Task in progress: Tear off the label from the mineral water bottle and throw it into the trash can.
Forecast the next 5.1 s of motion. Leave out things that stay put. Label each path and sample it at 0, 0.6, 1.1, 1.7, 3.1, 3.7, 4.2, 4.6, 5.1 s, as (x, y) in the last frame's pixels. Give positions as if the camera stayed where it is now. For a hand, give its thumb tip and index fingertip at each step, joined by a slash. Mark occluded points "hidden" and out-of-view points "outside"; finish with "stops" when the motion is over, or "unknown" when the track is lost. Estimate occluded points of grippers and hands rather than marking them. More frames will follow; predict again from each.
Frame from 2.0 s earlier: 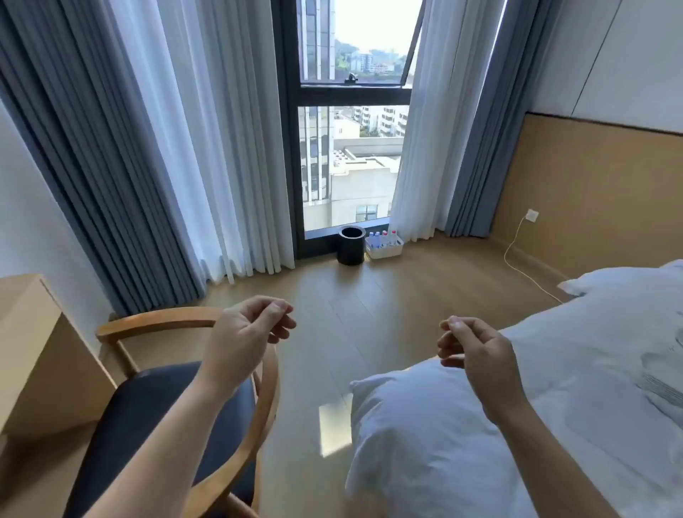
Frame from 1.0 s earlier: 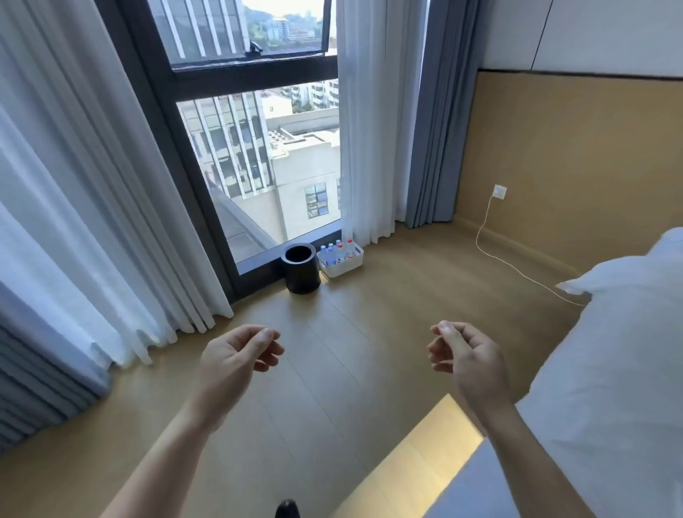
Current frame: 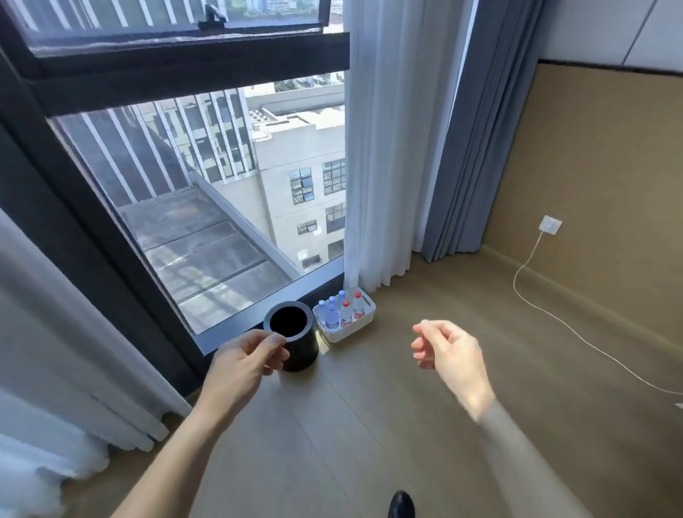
clear water bottle with red cap: (359, 305) (359, 305) (359, 305) (359, 305) (359, 305) (358, 302) (359, 279) stops
red and white bottle label: hidden hidden hidden hidden (364, 292) (366, 295) (363, 277) (366, 267) (368, 270)
left hand: (279, 336)/(289, 346) (322, 214)/(328, 218) (319, 180)/(324, 183) (331, 194)/(336, 197) (346, 282)/(349, 285) (350, 288)/(351, 291) (363, 288)/(348, 282) (370, 271)/(364, 271) (358, 274)/(361, 275)
right hand: (423, 324)/(414, 334) (405, 206)/(400, 211) (374, 178)/(370, 180) (373, 187)/(372, 188) (359, 278)/(360, 282) (360, 303)/(353, 297) (356, 274)/(357, 273) (358, 263)/(355, 268) (357, 266)/(352, 272)

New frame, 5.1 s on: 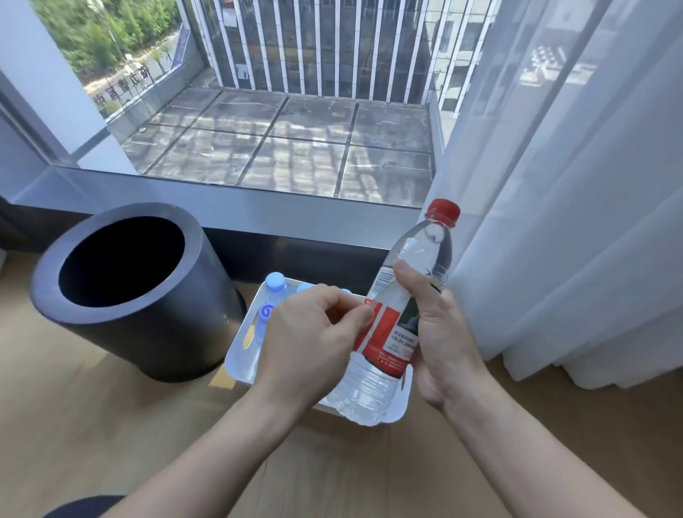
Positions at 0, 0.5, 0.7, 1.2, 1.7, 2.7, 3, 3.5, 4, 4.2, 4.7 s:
clear water bottle with red cap: (401, 310) (426, 326) (407, 341) (425, 337) (420, 356) (443, 383) (520, 394) (574, 349) (539, 320) (530, 310) (402, 317)
red and white bottle label: (393, 326) (364, 287) (348, 286) (340, 283) (325, 287) (389, 283) (436, 354) (426, 396) (491, 444) (492, 436) (484, 488)
left hand: (370, 301)/(375, 318) (325, 252)/(335, 264) (306, 244)/(314, 258) (281, 239)/(291, 249) (254, 226)/(264, 235) (363, 281)/(363, 296) (451, 387)/(435, 395) (478, 466)/(468, 429) (451, 508)/(463, 512) (459, 515)/outside (393, 442)/(392, 441)
right hand: (388, 266)/(387, 276) (414, 280)/(393, 275) (420, 279)/(402, 286) (440, 293)/(442, 291) (450, 289)/(449, 291) (428, 323)/(420, 324) (530, 338)/(492, 317) (591, 279)/(591, 277) (533, 264)/(537, 267) (523, 253)/(525, 258) (384, 284)/(391, 283)

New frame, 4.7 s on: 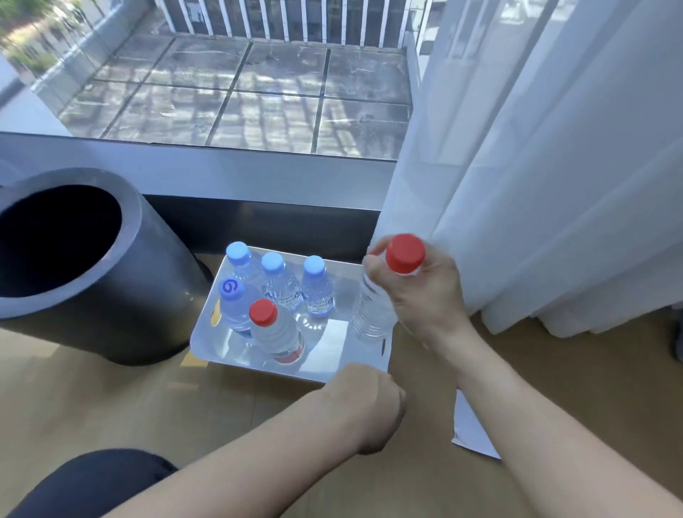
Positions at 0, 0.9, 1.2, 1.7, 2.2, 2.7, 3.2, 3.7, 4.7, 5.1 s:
clear water bottle with red cap: (382, 294) (306, 316) (308, 314) (293, 309) stops
clear water bottle with red cap: (276, 331) (276, 331) (272, 334) (249, 258) (284, 189) (272, 182) (303, 178) (317, 190) (334, 198) (302, 200)
red and white bottle label: (286, 350) (271, 351) (266, 351) (259, 292) (274, 201) (254, 178) (294, 195) (303, 181) (272, 186) (293, 217)
left hand: (379, 406)/(378, 405) (266, 303)/(268, 293) (262, 300)/(265, 290) (225, 171)/(192, 194) (242, 172)/(274, 166) (265, 192)/(285, 164) (272, 143)/(265, 170) (252, 160)/(268, 173) (143, 118)/(155, 127) (320, 141)/(277, 152)
right hand: (362, 259)/(369, 259) (312, 295)/(327, 274) (314, 293)/(329, 266) (246, 347)/(258, 262) (223, 266)/(240, 216) (241, 175)/(229, 174) (228, 262)/(304, 166) (273, 189)/(293, 192) (333, 196)/(285, 210) (270, 238)/(297, 192)

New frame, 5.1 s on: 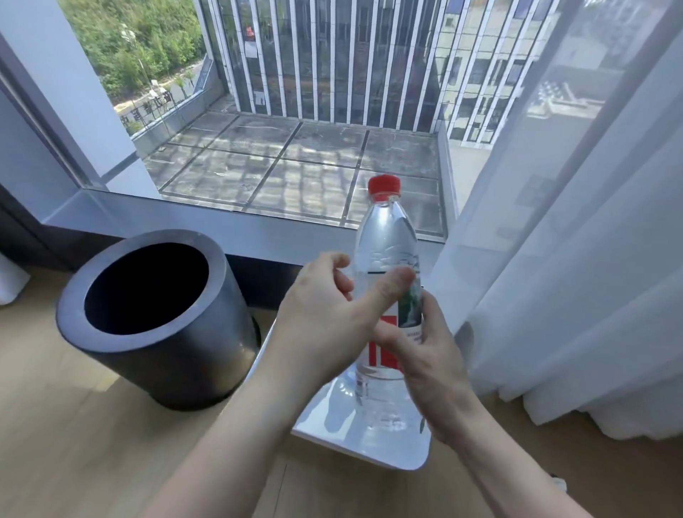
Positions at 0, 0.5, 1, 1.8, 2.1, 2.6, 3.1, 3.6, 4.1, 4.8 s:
clear water bottle with red cap: (397, 399) (397, 399) (397, 399) (397, 399) (397, 399) (390, 384) (430, 349) stops
clear water bottle with red cap: (386, 299) (349, 297) (285, 263) (366, 310) (355, 340) (353, 388) (405, 384) stops
water bottle with purple cap: (297, 370) (297, 370) (297, 370) (297, 370) (297, 370) (297, 370) (297, 370) (307, 383) (319, 426) hidden
red and white bottle label: (391, 320) (355, 340) (443, 325) outside stops
colourful blue bottle label: (296, 385) (296, 385) (296, 385) (296, 385) (296, 385) (296, 385) (296, 385) (315, 384) (339, 381) (438, 270)
left hand: (417, 269)/(366, 257) (356, 287)/(353, 263) (293, 227)/(258, 238) (400, 312)/(357, 284) (372, 364)/(357, 320) (364, 413)/(348, 377) (410, 407)/(395, 364) (305, 339)/(307, 322) (317, 288)/(301, 302) (408, 287)/(414, 255)
right hand: (363, 329)/(377, 289) (369, 303)/(337, 310) (467, 289)/(476, 276) (502, 382)/(504, 353) (345, 384)/(366, 287) (386, 393)/(397, 338) (414, 354)/(430, 336) (437, 353)/(447, 314) (326, 425)/(334, 342) (449, 337)/(381, 288)

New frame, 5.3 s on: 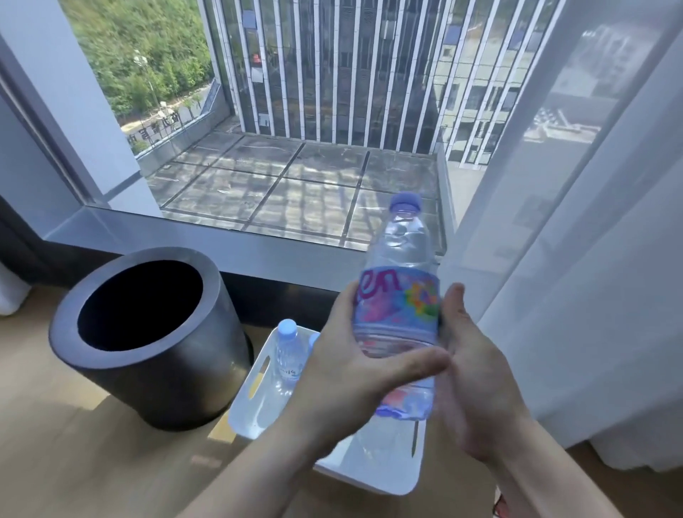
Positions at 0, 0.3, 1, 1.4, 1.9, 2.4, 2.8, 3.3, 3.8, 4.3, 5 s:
water bottle with purple cap: (398, 304) (408, 298) (411, 335) (408, 339) (435, 355) (372, 381) (322, 324) (334, 382) (355, 430) (348, 424) (348, 424)
slim water bottle with blue cap: (353, 376) (353, 376) (353, 376) (353, 376) (353, 376) (353, 376) (353, 376) (353, 376) (353, 376) (371, 388) (376, 331)
colourful blue bottle label: (397, 302) (398, 293) (411, 329) (409, 342) (377, 325) (386, 395) (524, 400) outside stops
left hand: (442, 372)/(405, 295) (393, 357)/(412, 314) (391, 329)/(386, 273) (405, 324)/(406, 301) (315, 284)/(325, 291) (401, 323)/(391, 306) (356, 307)/(334, 280) (355, 381)/(329, 355) (372, 433)/(356, 410) (371, 383)/(367, 355) (350, 224)/(345, 237)
right hand: (443, 286)/(371, 294) (441, 274)/(360, 297) (428, 292)/(376, 303) (408, 298)/(385, 308) (450, 325)/(393, 316) (355, 351)/(356, 335) (539, 343)/(539, 361) (504, 374)/(519, 380) (389, 429)/(373, 404) (423, 445)/(399, 407) (366, 416)/(380, 354)

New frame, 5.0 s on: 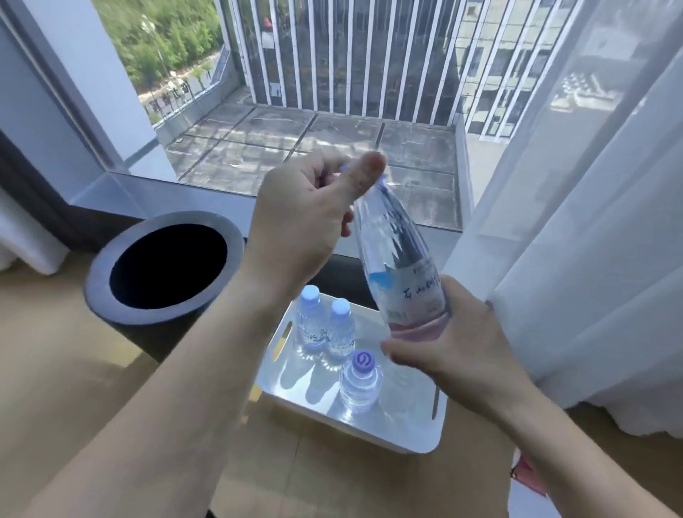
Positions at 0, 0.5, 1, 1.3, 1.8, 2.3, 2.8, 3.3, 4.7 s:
slim water bottle with blue cap: (397, 262) (441, 226) (436, 213) (415, 187) (388, 215) (381, 244) (397, 279) (321, 310) (390, 340)
clear and pale blue bottle label: (407, 292) (434, 245) (439, 231) (417, 210) (443, 218) (587, 306) (585, 449) hidden hidden
left hand: (373, 155)/(366, 174) (418, 240)/(423, 215) (411, 215)/(426, 226) (404, 181)/(426, 181) (406, 202)/(394, 216) (392, 217)/(379, 221) (418, 255)/(400, 250) (334, 302)/(306, 282) (345, 319)/(349, 308)
right hand: (383, 348)/(397, 294) (386, 296)/(404, 265) (391, 271)/(435, 242) (379, 244)/(408, 223) (410, 231)/(414, 236) (588, 315)/(555, 302) (518, 291)/(507, 287) (413, 320)/(401, 293) (428, 334)/(406, 315)

